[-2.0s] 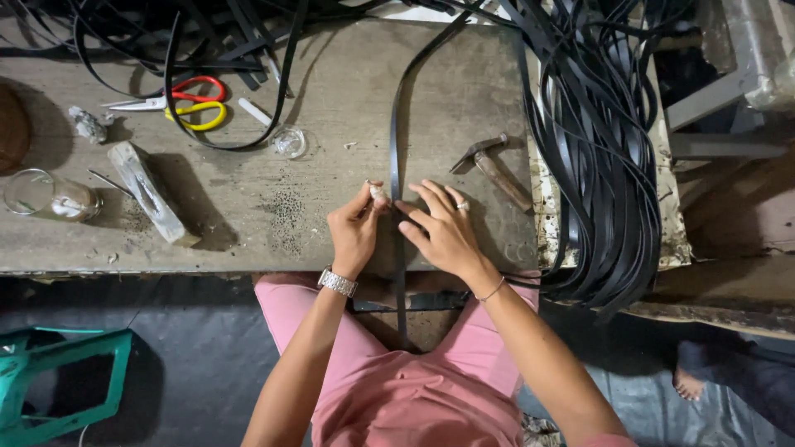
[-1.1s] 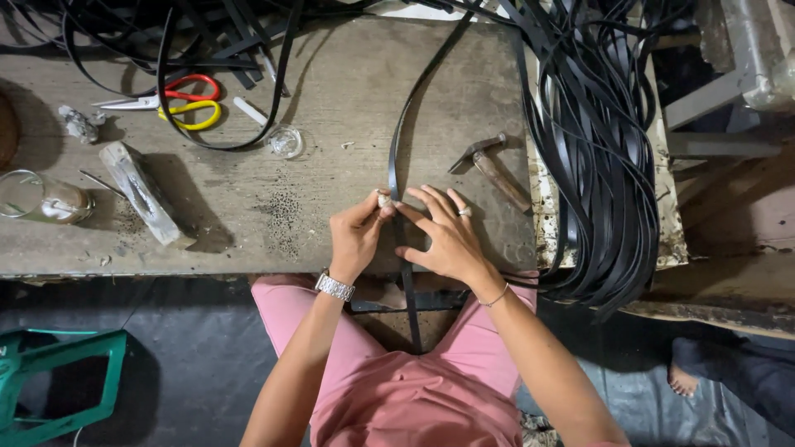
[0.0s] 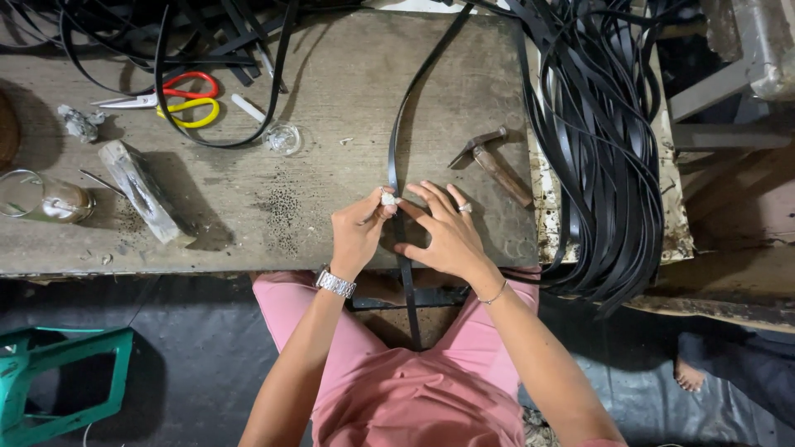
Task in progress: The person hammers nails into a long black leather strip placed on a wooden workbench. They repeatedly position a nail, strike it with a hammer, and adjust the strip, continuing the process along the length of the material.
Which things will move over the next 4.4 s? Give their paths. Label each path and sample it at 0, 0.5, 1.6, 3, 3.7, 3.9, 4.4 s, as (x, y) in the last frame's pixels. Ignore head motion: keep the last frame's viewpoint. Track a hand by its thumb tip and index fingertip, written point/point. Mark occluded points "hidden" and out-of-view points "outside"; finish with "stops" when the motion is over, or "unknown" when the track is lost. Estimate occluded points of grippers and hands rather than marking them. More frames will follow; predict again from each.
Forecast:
small wooden-handled hammer: (492, 164) (492, 164) (453, 201) (494, 169) stops
left hand: (392, 205)/(382, 184) (395, 209)/(394, 191) (396, 215)/(397, 198) (388, 204)/(377, 184) (390, 207)/(382, 188) stops
right hand: (395, 252)/(398, 202) (484, 184)/(503, 165) (449, 222)/(465, 212) (396, 253)/(404, 213) stops

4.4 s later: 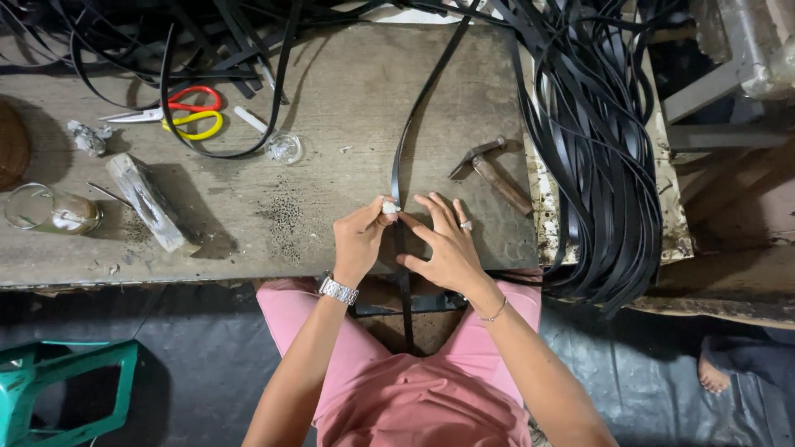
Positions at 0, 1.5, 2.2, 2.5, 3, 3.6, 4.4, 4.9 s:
small wooden-handled hammer: (491, 174) (467, 220) (485, 178) (485, 178) (485, 178) (485, 178) (450, 207) (477, 174)
metal punch with white wrapping: (390, 209) (402, 217) (400, 216) (365, 202) (385, 206) (393, 211) (401, 214) (399, 213)
left hand: (390, 214)/(386, 197) (400, 223)/(403, 208) (397, 221)/(394, 201) (363, 204)/(360, 188) (383, 213)/(374, 194) (393, 217)/(389, 194) (394, 220)/(400, 202) (391, 218)/(396, 198)
right hand: (397, 259)/(400, 217) (458, 247)/(468, 240) (412, 227)/(415, 197) (396, 247)/(398, 212) (395, 250)/(397, 215) (458, 206)/(468, 193) (465, 235)/(467, 238) (480, 194)/(496, 183)

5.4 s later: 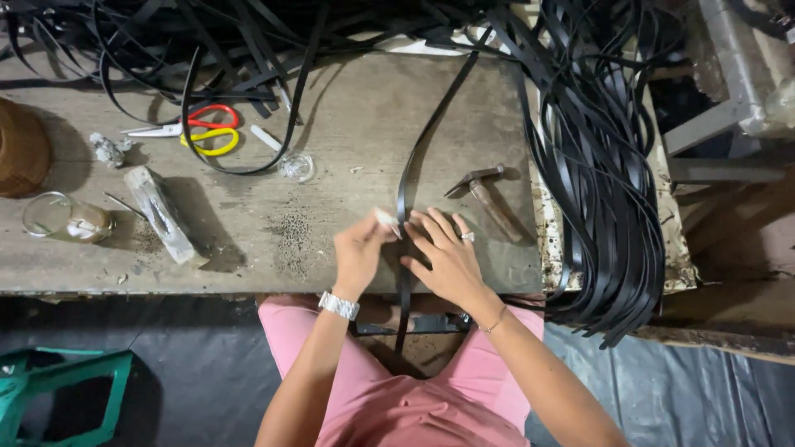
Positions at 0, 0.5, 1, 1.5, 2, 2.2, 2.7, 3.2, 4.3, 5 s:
small wooden-handled hammer: (488, 201) (488, 201) (488, 201) (490, 199) (471, 232) (441, 226) (488, 209) stops
metal punch with white wrapping: (388, 221) (390, 221) (396, 225) (406, 226) (407, 227) (407, 226) (404, 224) (371, 306) (416, 320) (406, 236)
long black leather strip: (405, 176) (407, 178) (406, 181) (406, 177) (406, 177) (406, 177) (406, 177) (409, 191) (444, 200) (450, 187)
left hand: (387, 228)/(382, 210) (391, 226)/(380, 207) (396, 227)/(394, 211) (398, 232)/(401, 209) (404, 236)/(406, 216) (402, 233)/(407, 215) (400, 231)/(401, 212) (374, 308)/(361, 329) (422, 339)/(422, 318) (410, 254)/(406, 240)
right hand: (402, 259)/(406, 225) (404, 265)/(409, 237) (403, 267)/(406, 232) (488, 215)/(503, 218) (476, 259)/(480, 253) (445, 253)/(458, 253) (437, 242)/(454, 213) (400, 267)/(415, 226) (453, 222)/(420, 206) (452, 222)/(434, 193)

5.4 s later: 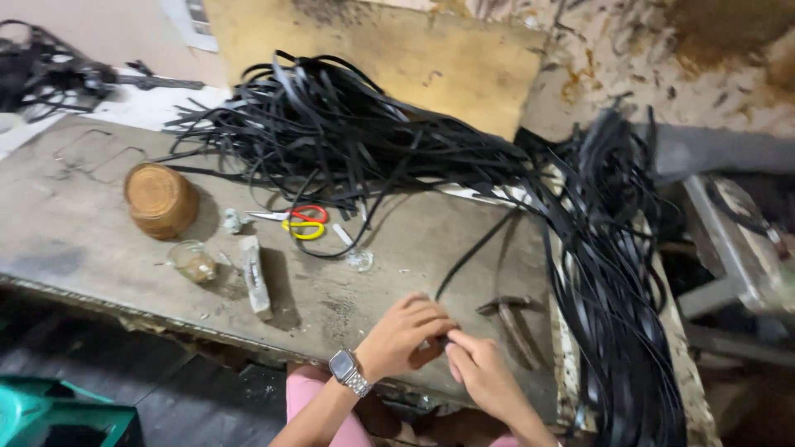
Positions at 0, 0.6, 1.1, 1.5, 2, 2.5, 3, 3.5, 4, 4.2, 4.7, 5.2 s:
long black leather strip: (450, 279) (435, 295) (443, 279) (391, 127) hidden hidden hidden hidden hidden hidden hidden hidden
long black leather strip: hidden hidden hidden hidden hidden hidden (576, 327) (561, 308) (504, 286) (512, 296) (469, 283) (442, 269)
left hand: (437, 339)/(456, 326) (370, 305)/(371, 302) (320, 280)/(326, 271) (242, 109)/(254, 104) (355, 185)/(365, 185) (426, 326)/(424, 325) (419, 314)/(425, 319) (412, 306)/(418, 312) (461, 382)/(466, 405) (450, 387)/(454, 407) (418, 382)/(423, 386) (427, 363)/(426, 350)
right hand: (448, 345)/(462, 373) (546, 276)/(536, 268) (554, 276)/(551, 282) (530, 126)/(537, 142) (453, 208)/(449, 199) (581, 402)/(580, 394) (600, 390)/(607, 380) (572, 372)/(581, 360) (484, 327)/(485, 318) (484, 311)/(461, 311) (471, 268)/(449, 267) (452, 334)/(434, 316)

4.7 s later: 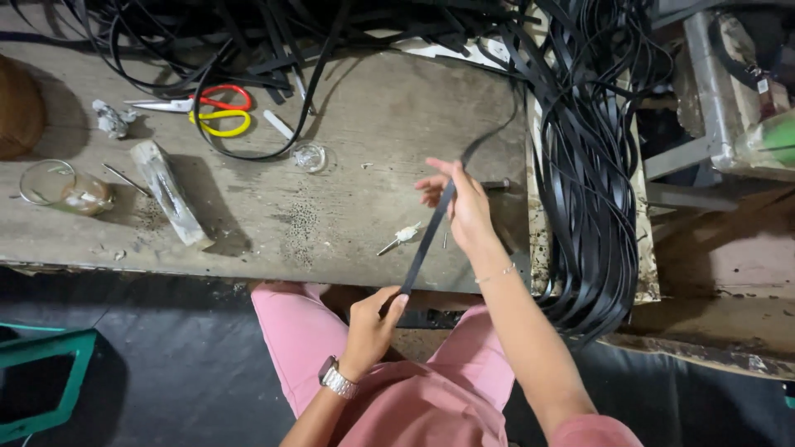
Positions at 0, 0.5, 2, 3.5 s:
long black leather strip: (453, 181) (416, 163) (409, 156) (408, 170)
left hand: (403, 296)/(408, 296) (409, 271)/(405, 256) (396, 232)/(390, 217) (392, 228)/(400, 223)
right hand: (455, 163)/(426, 161) (433, 237)/(411, 219) (408, 256)/(407, 220) (399, 283)/(403, 231)

